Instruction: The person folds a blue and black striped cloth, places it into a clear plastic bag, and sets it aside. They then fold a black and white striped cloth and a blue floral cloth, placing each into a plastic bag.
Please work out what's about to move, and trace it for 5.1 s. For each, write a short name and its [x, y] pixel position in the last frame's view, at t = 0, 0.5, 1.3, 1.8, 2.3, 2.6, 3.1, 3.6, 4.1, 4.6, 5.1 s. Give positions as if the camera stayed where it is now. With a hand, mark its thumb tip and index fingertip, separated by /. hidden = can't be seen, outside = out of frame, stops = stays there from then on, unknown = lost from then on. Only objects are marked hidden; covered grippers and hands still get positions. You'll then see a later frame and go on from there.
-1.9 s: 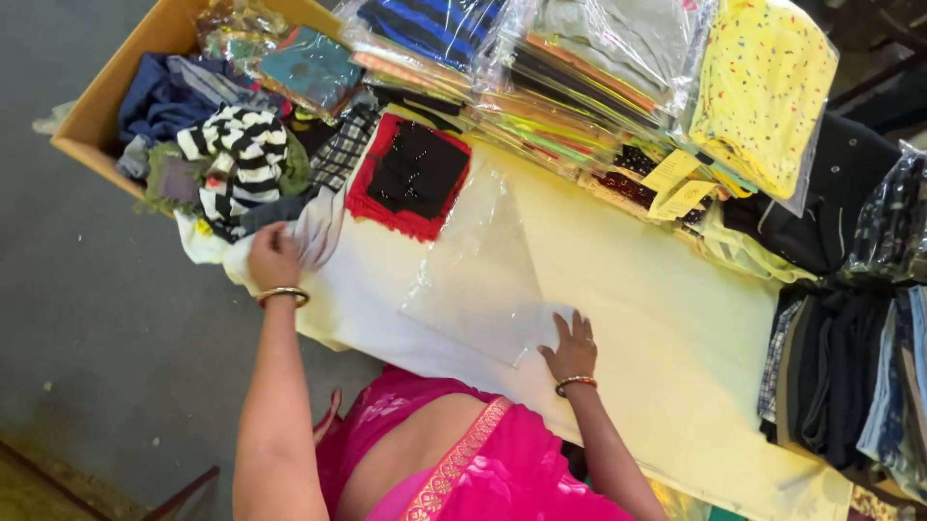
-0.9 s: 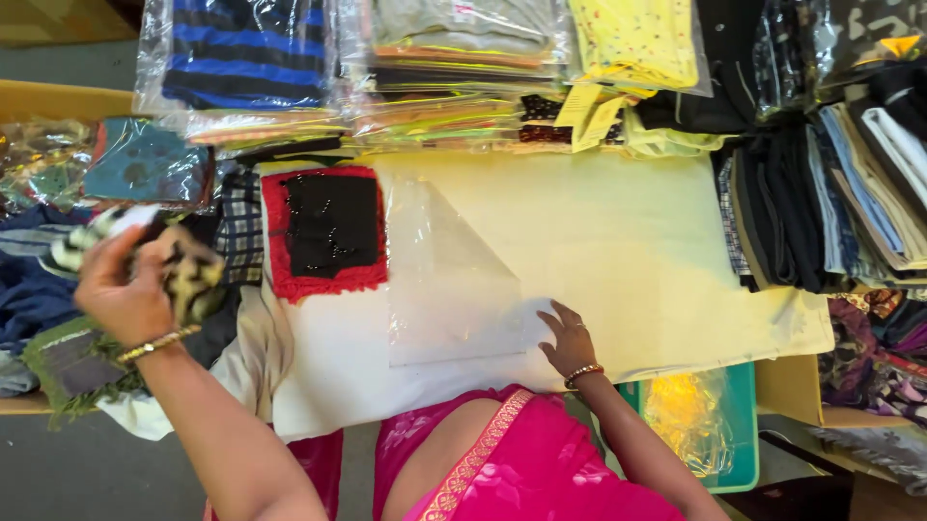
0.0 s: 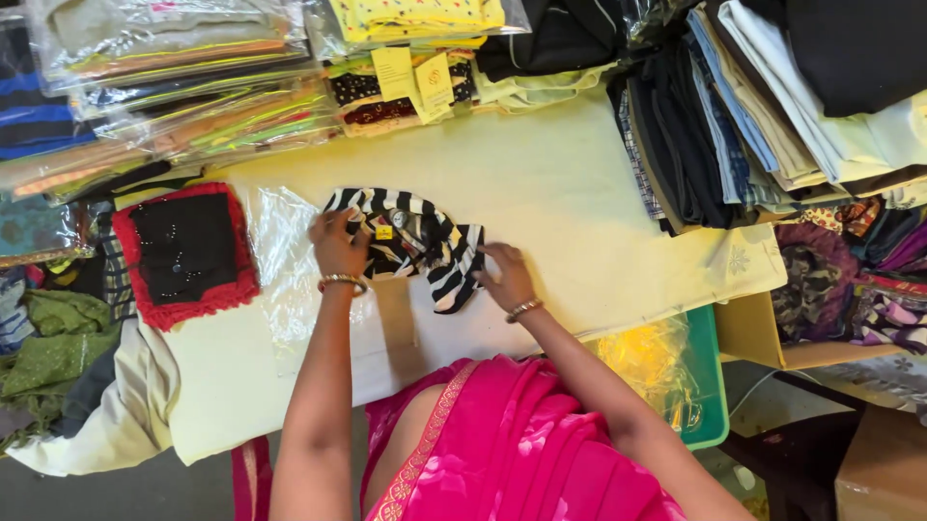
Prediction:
black and white striped shirt: [408, 243] [412, 246] [435, 200] [420, 238] [419, 224] [417, 232] [419, 254] [425, 244] [429, 243] [429, 247] [435, 258]
left hand: [363, 232]/[351, 212] [336, 218]/[329, 223] [345, 290]/[352, 263] [365, 348]/[354, 327] [352, 297]/[313, 255] [334, 311]/[310, 266] [356, 315]/[349, 285] [406, 322]/[404, 289] [331, 206]/[303, 193] [322, 232]/[321, 218] [318, 267]/[329, 258]
right hand: [477, 274]/[481, 248] [482, 238]/[482, 228] [552, 247]/[547, 232] [541, 290]/[539, 283] [522, 256]/[532, 223] [534, 258]/[534, 232] [513, 279]/[507, 249] [523, 263]/[527, 229] [484, 174]/[478, 147] [522, 194]/[513, 192] [530, 193]/[522, 193]

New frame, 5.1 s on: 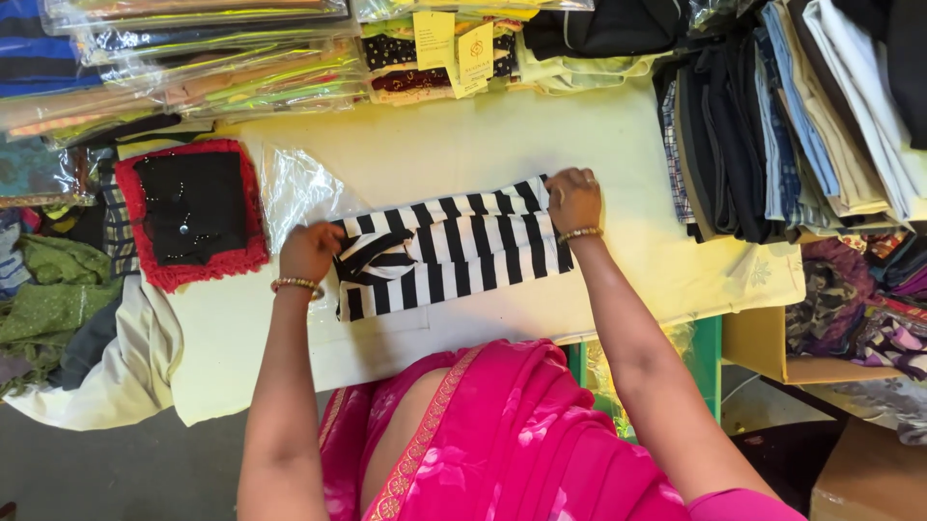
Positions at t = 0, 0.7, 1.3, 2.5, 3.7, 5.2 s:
black and white striped shirt: [450, 249] [451, 241] [444, 242] [452, 256] [393, 279] [445, 261]
left hand: [327, 244]/[339, 236] [369, 244]/[369, 228] [355, 260]/[356, 257] [559, 337]/[581, 307] [371, 332]/[343, 321] [429, 290]/[406, 272]
right hand: [556, 189]/[549, 188] [542, 202]/[539, 184] [549, 214]/[548, 212] [544, 217]/[562, 185] [351, 238]/[315, 236] [490, 262]/[499, 244]

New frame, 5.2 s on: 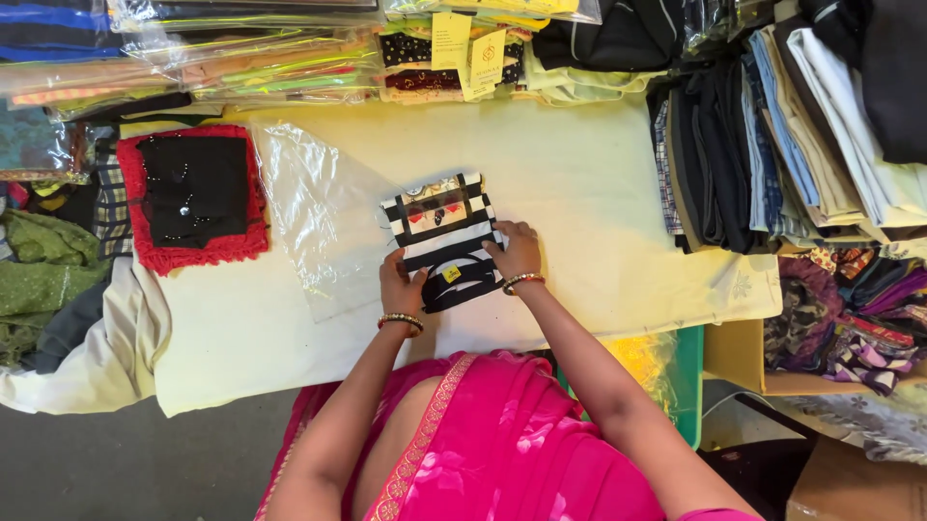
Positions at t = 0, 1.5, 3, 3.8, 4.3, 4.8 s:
left hand: [424, 269]/[402, 250] [386, 202]/[392, 219] [418, 295]/[397, 253] [436, 288]/[396, 264] [450, 271]/[429, 243] [426, 282]/[427, 266]
right hand: [487, 243]/[496, 226] [468, 185]/[472, 195] [495, 266]/[504, 245] [481, 252]/[500, 227] [455, 278]/[454, 233] [465, 265]/[456, 228]

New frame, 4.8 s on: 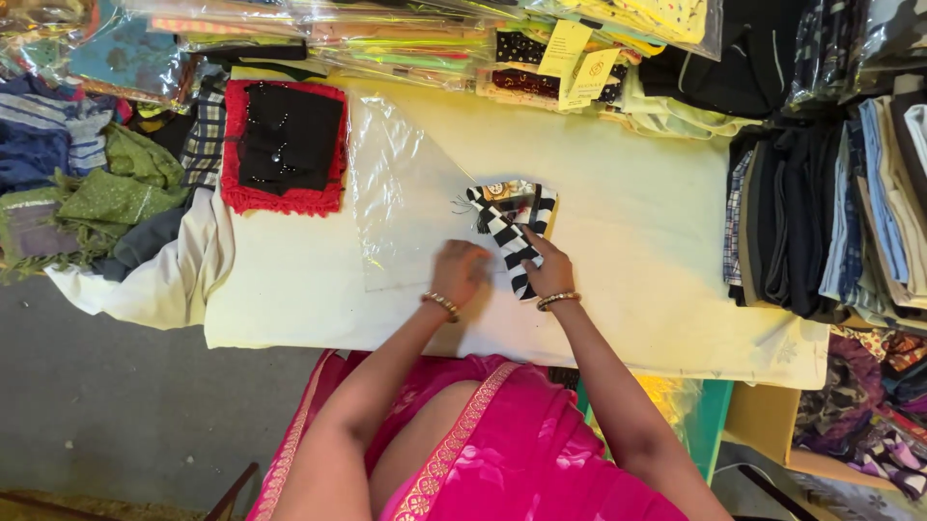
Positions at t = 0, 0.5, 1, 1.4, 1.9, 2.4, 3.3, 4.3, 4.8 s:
black and white striped shirt: [514, 229] [562, 233] [628, 237] [660, 254] stops
blue floral cloth in plastic bag: hidden hidden hidden hidden hidden hidden hidden [740, 90] [704, 88]
clear plastic bag: hidden hidden hidden [748, 444] [692, 423] [706, 398] [757, 448] [620, 168] [620, 168]
left hand: [481, 271]/[486, 255] [466, 314]/[497, 284] [489, 313]/[496, 300] [475, 299]/[474, 290] [428, 388]/[430, 392] [401, 380]/[405, 363] [453, 376]/[454, 363] [453, 270]/[454, 245] [454, 270]/[458, 255]
right hand: [523, 264]/[525, 226] [574, 266]/[581, 229] [611, 285]/[632, 255] [658, 328]/[699, 300] [626, 451]/[633, 433] [715, 412]/[715, 404] [765, 456]/[752, 445] [666, 185]/[659, 177] [671, 193]/[686, 183]

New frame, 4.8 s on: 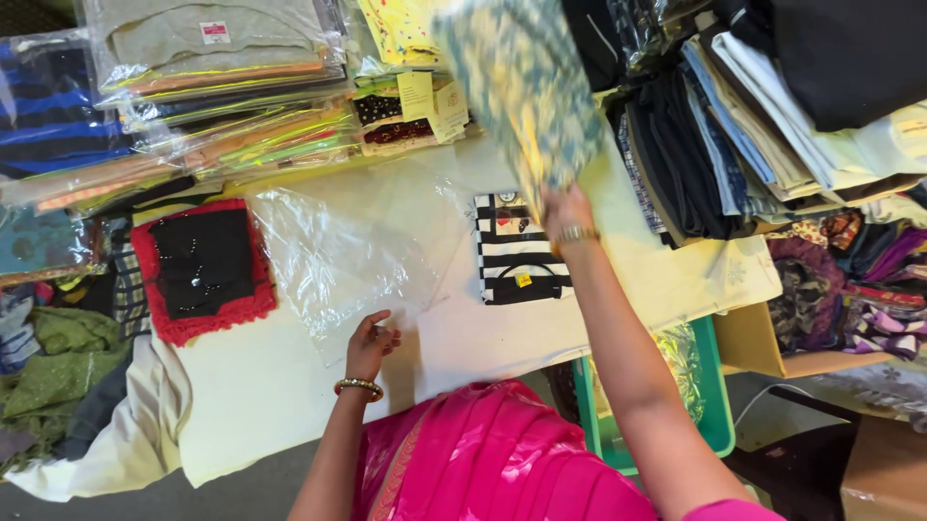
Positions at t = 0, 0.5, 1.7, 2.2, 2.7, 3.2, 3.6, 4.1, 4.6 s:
blue floral cloth in plastic bag: [521, 94] [505, 220] [515, 231] [519, 224] [507, 232] [497, 230] [504, 222] [508, 223] [511, 216]
left hand: [390, 331]/[389, 314] [397, 298]/[394, 287] [444, 305]/[433, 297] [454, 288]/[439, 283] [435, 310]/[430, 292] [479, 345]/[500, 298] [472, 305]/[471, 301] [479, 300]/[503, 279] [495, 287]/[504, 283]
right hand: [542, 188]/[555, 172] [599, 247]/[612, 229] [563, 318]/[571, 296] [576, 300]/[584, 285] [554, 300]/[578, 291] [542, 321]/[561, 284] [564, 294]/[573, 278] [574, 299]/[583, 281] [504, 293]/[506, 269]

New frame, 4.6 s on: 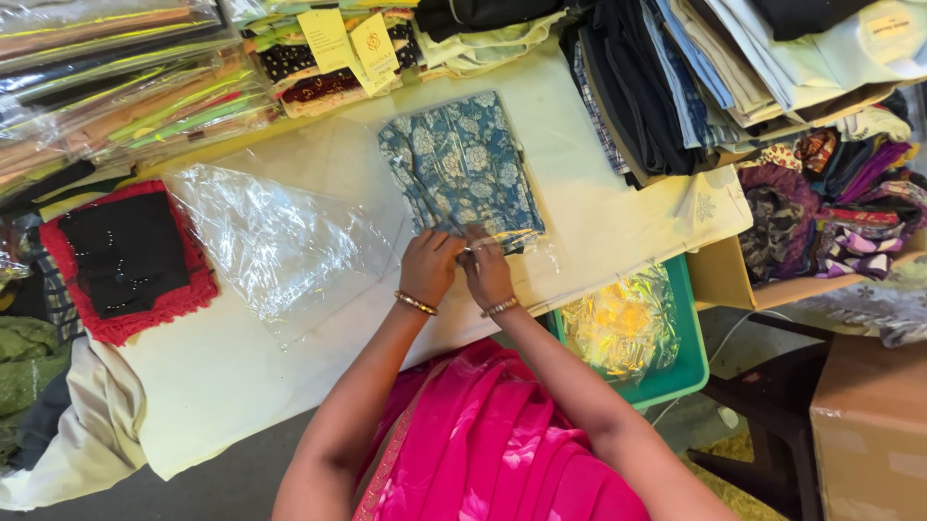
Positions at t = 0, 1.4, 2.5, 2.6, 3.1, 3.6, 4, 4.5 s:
blue floral cloth in plastic bag: [461, 174] [436, 182] [424, 197] [419, 196] [421, 194] [419, 203] [428, 215] [429, 222]
left hand: [453, 253]/[462, 246] [436, 268]/[445, 259] [456, 286]/[459, 278] [461, 290]/[470, 280] [433, 256]/[419, 216] [457, 260]/[437, 216] [427, 307]/[403, 284] [428, 348]/[425, 313]
right hand: [466, 256]/[464, 231] [420, 253]/[407, 225] [421, 279]/[400, 256] [423, 279]/[398, 255] [439, 294]/[421, 277] [499, 222]/[509, 195] [508, 237]/[518, 215] [539, 268]/[514, 254]

